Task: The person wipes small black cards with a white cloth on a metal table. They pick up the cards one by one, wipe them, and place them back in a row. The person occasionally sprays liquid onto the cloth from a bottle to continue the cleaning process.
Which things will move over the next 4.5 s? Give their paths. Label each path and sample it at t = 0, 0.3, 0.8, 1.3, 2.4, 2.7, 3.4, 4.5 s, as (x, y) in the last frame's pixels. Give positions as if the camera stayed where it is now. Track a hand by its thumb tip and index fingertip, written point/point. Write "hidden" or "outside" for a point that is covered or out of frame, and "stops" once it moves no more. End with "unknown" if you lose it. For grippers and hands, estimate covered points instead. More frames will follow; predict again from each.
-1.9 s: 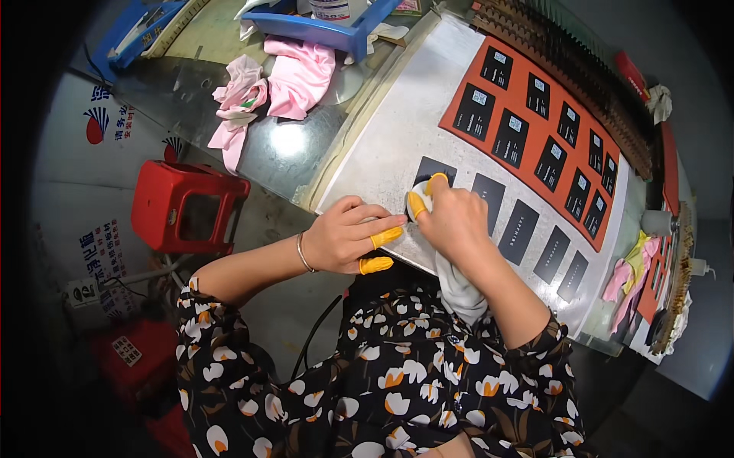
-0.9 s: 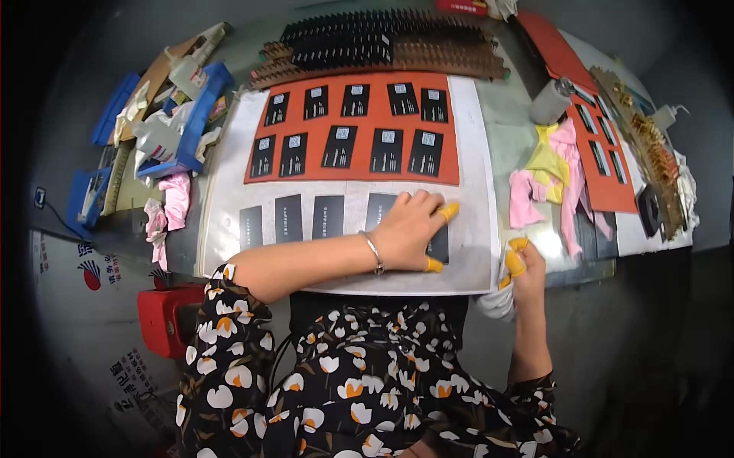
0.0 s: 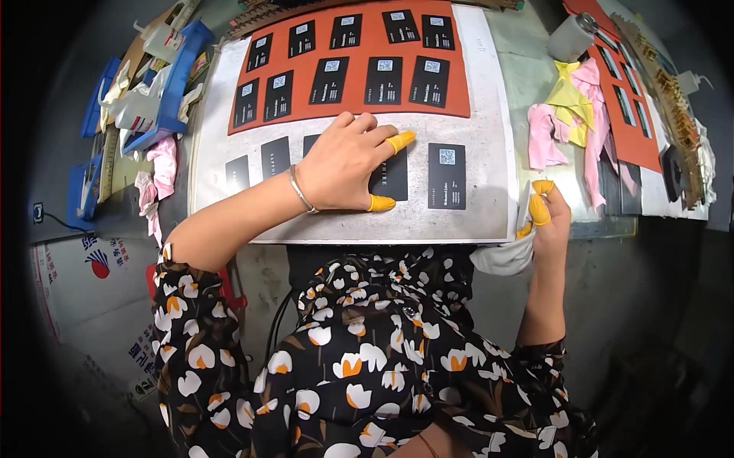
white cloth: (508, 248) (507, 250) (507, 250) (506, 251) (507, 253) (509, 254) (513, 252) (410, 230)
black card with QR code: (311, 144) (311, 144) (320, 164) (323, 181) (323, 164) stops
left hand: (389, 202)/(408, 132) (386, 208)/(389, 125) (322, 197)/(324, 124) (331, 206)/(335, 143) (284, 198)/(275, 128) (267, 209)/(256, 136) (231, 208)/(225, 164) (226, 181)/(228, 150)
right hand: (531, 198)/(527, 189) (530, 197)/(526, 189) (533, 194)/(530, 187) (538, 191)/(534, 183) (542, 188)/(538, 180) (545, 192)/(541, 183) (552, 188)/(546, 182) (390, 199)/(398, 186)

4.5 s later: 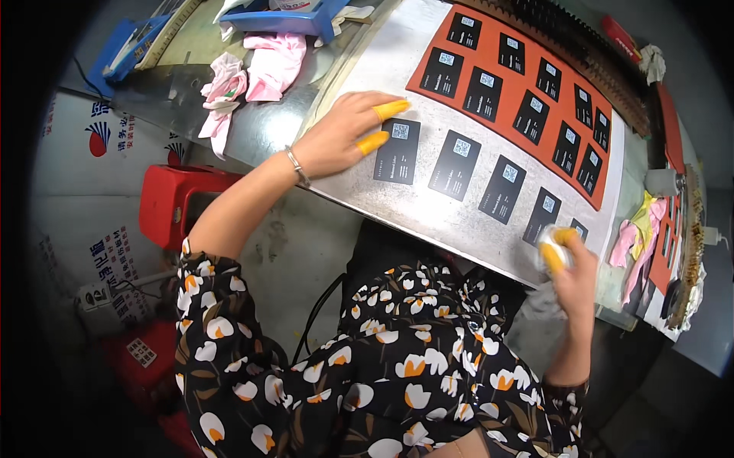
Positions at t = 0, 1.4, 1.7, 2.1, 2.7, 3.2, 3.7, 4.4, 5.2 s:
white cloth: (547, 281) (471, 256) (468, 254) (469, 253) (462, 245) (458, 240) (535, 298) (576, 291) (567, 285)
left hand: (379, 134)/(406, 104) (345, 130)/(363, 107) (346, 130)/(359, 108) (166, 449)/outside unknown
right hand: (544, 250)/(550, 241) (457, 235)/(463, 223) (458, 234)/(462, 221) (454, 235)/(465, 225) (454, 233)/(462, 222) (452, 232)/(462, 222) (539, 279)/(549, 271) (580, 223)/(585, 217) (572, 214)/(580, 213)

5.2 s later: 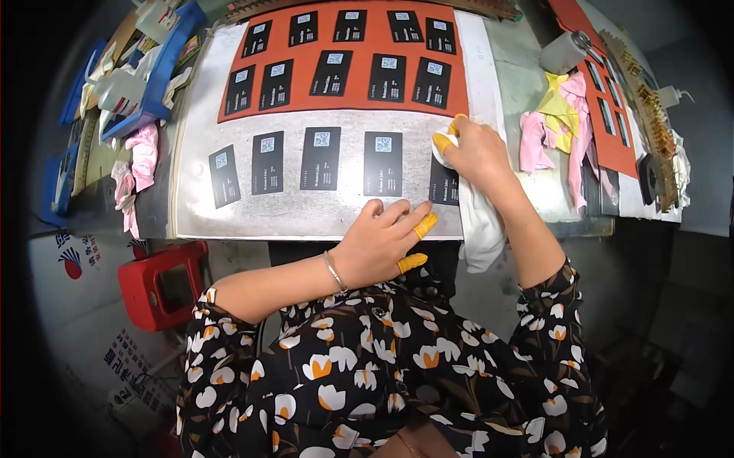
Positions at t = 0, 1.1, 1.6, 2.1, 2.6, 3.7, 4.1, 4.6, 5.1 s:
white cloth: (478, 218) (425, 227) (389, 221) (371, 232) (337, 205) (292, 210) (258, 228) (284, 240) (367, 251)
left hand: (411, 257)/(430, 220) (368, 251)/(374, 215) (319, 240)/(316, 201) (322, 246)/(318, 210) (280, 239)/(271, 205) (247, 243)/(236, 218) (222, 234)/(210, 214) (224, 232)/(208, 207) (248, 215)/(225, 147)
right hand: (441, 139)/(458, 134) (385, 151)/(404, 144) (340, 146)/(359, 134) (330, 165)/(348, 154) (278, 130)/(293, 117) (231, 157)/(246, 142) (252, 227)/(259, 210) (282, 245)/(286, 227) (363, 248)/(372, 231)

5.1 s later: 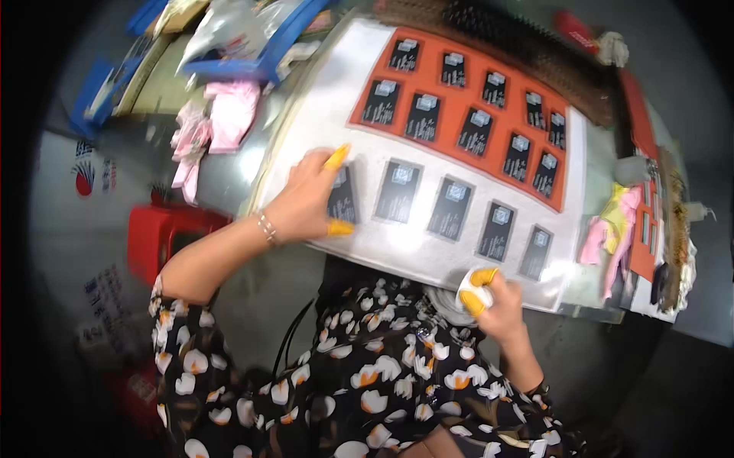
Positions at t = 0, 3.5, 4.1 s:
white cloth: (463, 298) (568, 306) (569, 306)
black card with QR code: (451, 208) (563, 115) hidden
left hand: (345, 227)/(345, 150) (552, 133)/(585, 87) (567, 93)/(577, 64)
right hand: (460, 294)/(472, 282) (588, 291)/(583, 288) (586, 299)/(578, 294)

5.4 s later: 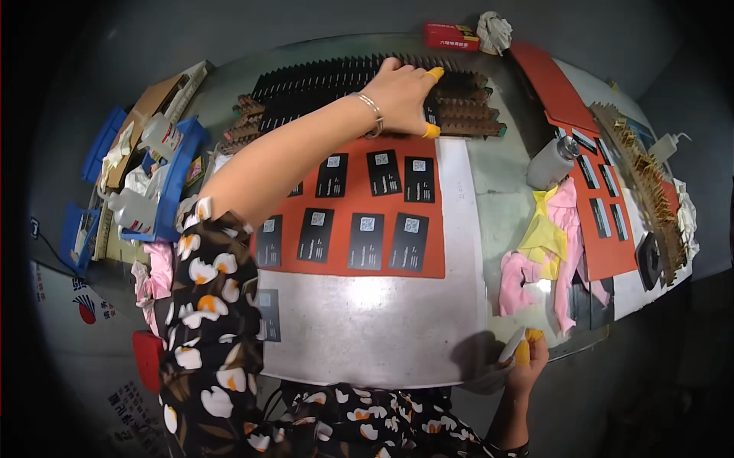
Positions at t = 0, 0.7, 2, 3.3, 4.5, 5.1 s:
white cloth: (502, 357) (502, 366) (366, 372) (432, 367) (497, 354) (482, 228)
black card with QR code: (268, 315) (268, 315) (271, 327) (348, 274) (450, 114) hidden
left hand: (430, 129)/(437, 72) (342, 120)/(349, 92) (257, 325)/(288, 316) (332, 306)/(363, 254) (434, 100)/(459, 102) (429, 105)/(445, 91)
right hand: (522, 339)/(520, 334) (524, 339)/(521, 331) (358, 339)/(365, 334) (427, 329)/(433, 322) (502, 319)/(502, 315) (462, 148)/(474, 142)

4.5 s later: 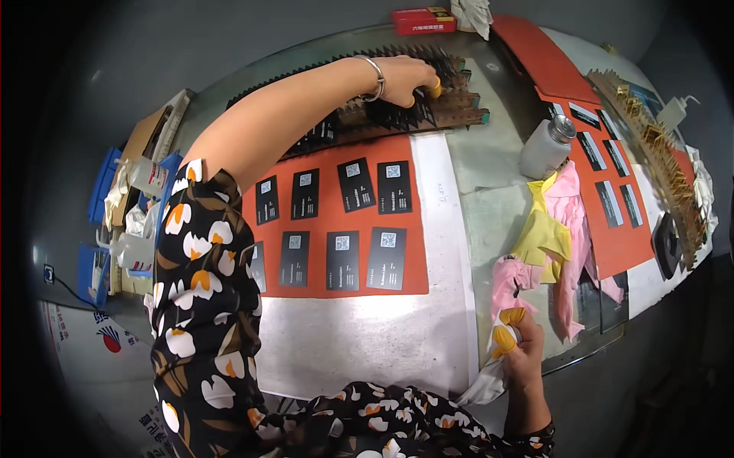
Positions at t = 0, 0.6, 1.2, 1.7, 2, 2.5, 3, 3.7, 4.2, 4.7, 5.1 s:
white cloth: (491, 369) (466, 235) (460, 231) (455, 230) (456, 231) (442, 232) (435, 222) (425, 216) (427, 214) (422, 218) (469, 404)
left hand: (403, 93)/(434, 91) (398, 100)/(416, 81) unknown
right hand: (496, 332)/(498, 325) (435, 145)/(448, 136) (427, 147)/(438, 138) (426, 141)/(435, 130) (428, 144)/(438, 134) (406, 149)/(416, 135) (403, 148)/(415, 137) (392, 140)/(410, 137) (395, 141)/(414, 135) (391, 140)/(410, 137) (523, 349)/(514, 323)

